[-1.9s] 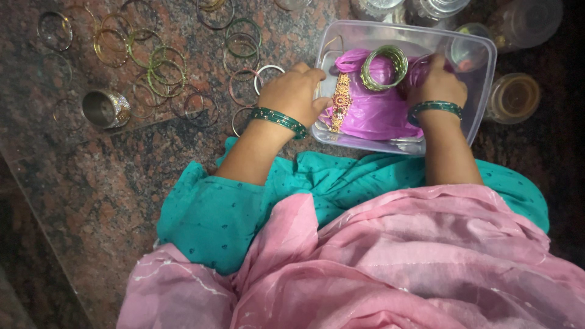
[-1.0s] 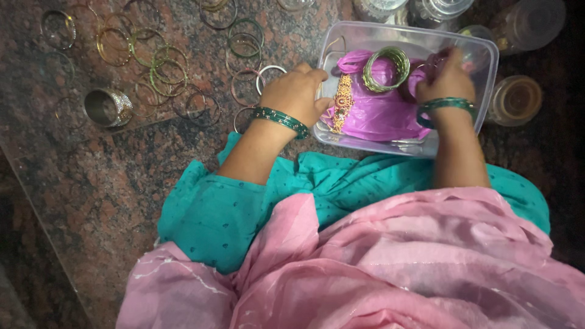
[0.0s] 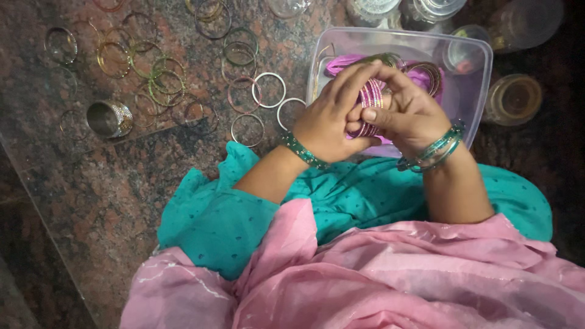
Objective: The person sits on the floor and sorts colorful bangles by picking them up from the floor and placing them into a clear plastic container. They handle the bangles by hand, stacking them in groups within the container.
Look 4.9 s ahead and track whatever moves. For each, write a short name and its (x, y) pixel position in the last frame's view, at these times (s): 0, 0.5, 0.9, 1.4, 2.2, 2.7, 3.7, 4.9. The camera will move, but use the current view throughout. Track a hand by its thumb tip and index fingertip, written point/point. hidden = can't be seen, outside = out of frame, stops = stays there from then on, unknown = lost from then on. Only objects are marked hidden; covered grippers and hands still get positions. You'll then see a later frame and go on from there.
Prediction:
stack of pink bangles: (369, 106) (356, 106) (323, 71) (327, 73) (335, 76) stops
left hand: (376, 143)/(374, 64) (370, 136)/(364, 72) (348, 98)/(321, 35) (350, 99)/(325, 35) (355, 104)/(332, 39) (354, 107)/(332, 41) (353, 109)/(332, 44) (356, 111)/(337, 44)
right hand: (371, 112)/(364, 71) (386, 106)/(381, 58) (390, 93)/(398, 86) (391, 95)/(397, 94) (445, 78)/(449, 71) (447, 73)/(453, 72) (402, 103)/(427, 92) (405, 102)/(418, 95)

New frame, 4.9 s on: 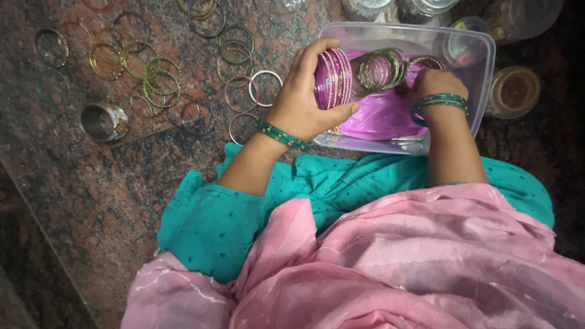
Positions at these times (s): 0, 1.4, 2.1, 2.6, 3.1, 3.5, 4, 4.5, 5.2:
stack of pink bangles: (334, 78) (334, 80) (338, 81) (338, 81) (337, 81) (337, 82) (339, 82) (352, 95) (355, 110)
left hand: (353, 108)/(333, 40) (353, 110)/(334, 43) (355, 111)/(336, 44) (355, 111)/(337, 45) (355, 112)/(337, 46) (355, 113)/(337, 46) (358, 110)/(339, 43) (364, 117)/(361, 64) (369, 112)/(372, 85)
right hand: (404, 97)/(417, 90) (414, 99)/(418, 88) (410, 96)/(407, 88) (399, 92)/(414, 89) (396, 91)/(414, 90) (399, 90)/(419, 92) (484, 76)/(488, 66) (351, 144)/(364, 54) (349, 142)/(356, 76)

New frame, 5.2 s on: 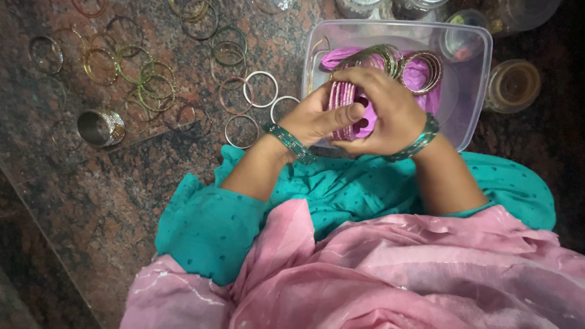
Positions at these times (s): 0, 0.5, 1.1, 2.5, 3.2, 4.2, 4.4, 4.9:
stack of pink bangles: (343, 108) (420, 105) (461, 93) (494, 65) (437, 90) (410, 111) (406, 110) (406, 107)
clear plastic container: (397, 88) (399, 82) (407, 76) (397, 79) stops
left hand: (355, 109)/(359, 84) (334, 90)/(321, 46) (350, 86)/(354, 55) (376, 92)/(374, 91) (117, 248)/(100, 244) (332, 114)/(309, 75) (327, 109)/(305, 74) (326, 110)/(307, 80)
right hand: (339, 140)/(340, 75) (407, 128)/(440, 92) (445, 115)/(486, 80) (474, 94)/(512, 53) (427, 116)/(455, 72) (423, 99)/(425, 95) (422, 117)/(427, 105) (426, 104)/(427, 99)

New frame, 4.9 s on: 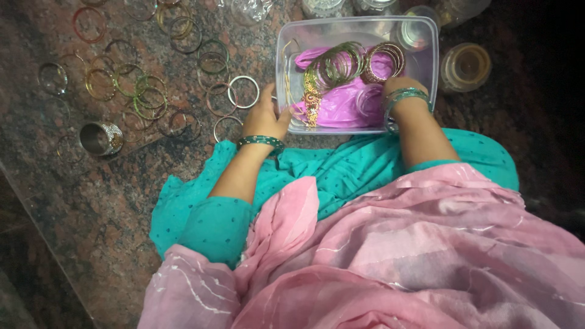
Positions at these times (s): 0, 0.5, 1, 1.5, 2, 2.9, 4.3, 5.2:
stack of pink bangles: (372, 101) (377, 107) (374, 105) (370, 104) (375, 91) (375, 82) (377, 71) (378, 76)
clear plastic container: (356, 76) (357, 78) (358, 77) (357, 78) (359, 81) (352, 92) stops
left hand: (292, 109)/(272, 81) (292, 110)/(270, 87) (293, 111)/(274, 94) (293, 114)/(275, 96) (294, 116)/(277, 99) (282, 135)/(268, 117) (279, 134)/(264, 117) (282, 103)/(257, 79)
right hand: (390, 97)/(392, 92) (396, 90)/(396, 88) (392, 95)/(392, 92) (379, 101)/(383, 95) (375, 96)/(370, 90) (376, 98)/(374, 95) (366, 96)/(373, 81) (372, 93)/(383, 74)

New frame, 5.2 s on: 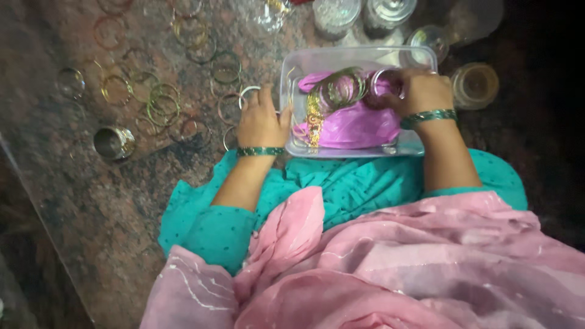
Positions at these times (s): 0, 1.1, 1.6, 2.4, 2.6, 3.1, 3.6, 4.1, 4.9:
stack of pink bangles: (387, 85) (430, 81) stops
stack of olive green bangles: (342, 88) (365, 77) (359, 80) (345, 87) (342, 88) (353, 93) (372, 93) (389, 93) (388, 90)
left hand: (293, 110)/(270, 87) (366, 91)/(330, 78) (351, 88)/(329, 73) (335, 87)/(326, 84) (329, 81)/(316, 76) (347, 82)/(346, 80) (367, 101)/(367, 92) (372, 82)/(369, 80) (379, 80)/(383, 76)
right hand: (381, 102)/(392, 84) (432, 78)/(451, 59) (428, 79)/(449, 58) (428, 79)/(450, 56) (428, 78)/(449, 57) (432, 73)/(448, 58) (371, 131)/(380, 57) (377, 134)/(392, 47) (398, 106)/(388, 55)

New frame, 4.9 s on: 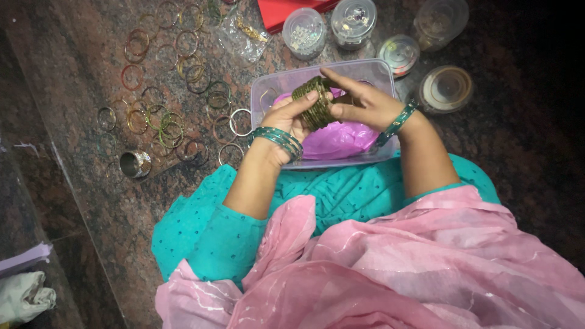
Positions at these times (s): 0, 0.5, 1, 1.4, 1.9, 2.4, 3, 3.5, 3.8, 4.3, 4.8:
stack of olive green bangles: (314, 102) (320, 105) (317, 110) (313, 105) (310, 96) (319, 92) stops
single thin metallic bangle: hidden hidden hidden hidden hidden hidden hidden hidden (310, 92) (354, 96) (336, 101)
left hand: (310, 94)/(321, 90) (324, 117)/(334, 101) (328, 114)/(333, 102) (329, 109)/(330, 103) (310, 116)/(312, 117) (318, 109)/(317, 110) (322, 108)/(321, 108) (321, 105)/(319, 106) (325, 119)/(317, 105) (346, 118)/(340, 113) (343, 132)/(319, 72)
right hand: (331, 115)/(323, 70) (341, 130)/(324, 71) (341, 135)/(317, 79) (339, 134)/(323, 79) (358, 85)/(370, 45) (355, 84)/(365, 49) (353, 85)/(363, 50) (355, 87)/(366, 54) (357, 80)/(364, 58) (346, 90)/(344, 84) (346, 88)/(346, 78)

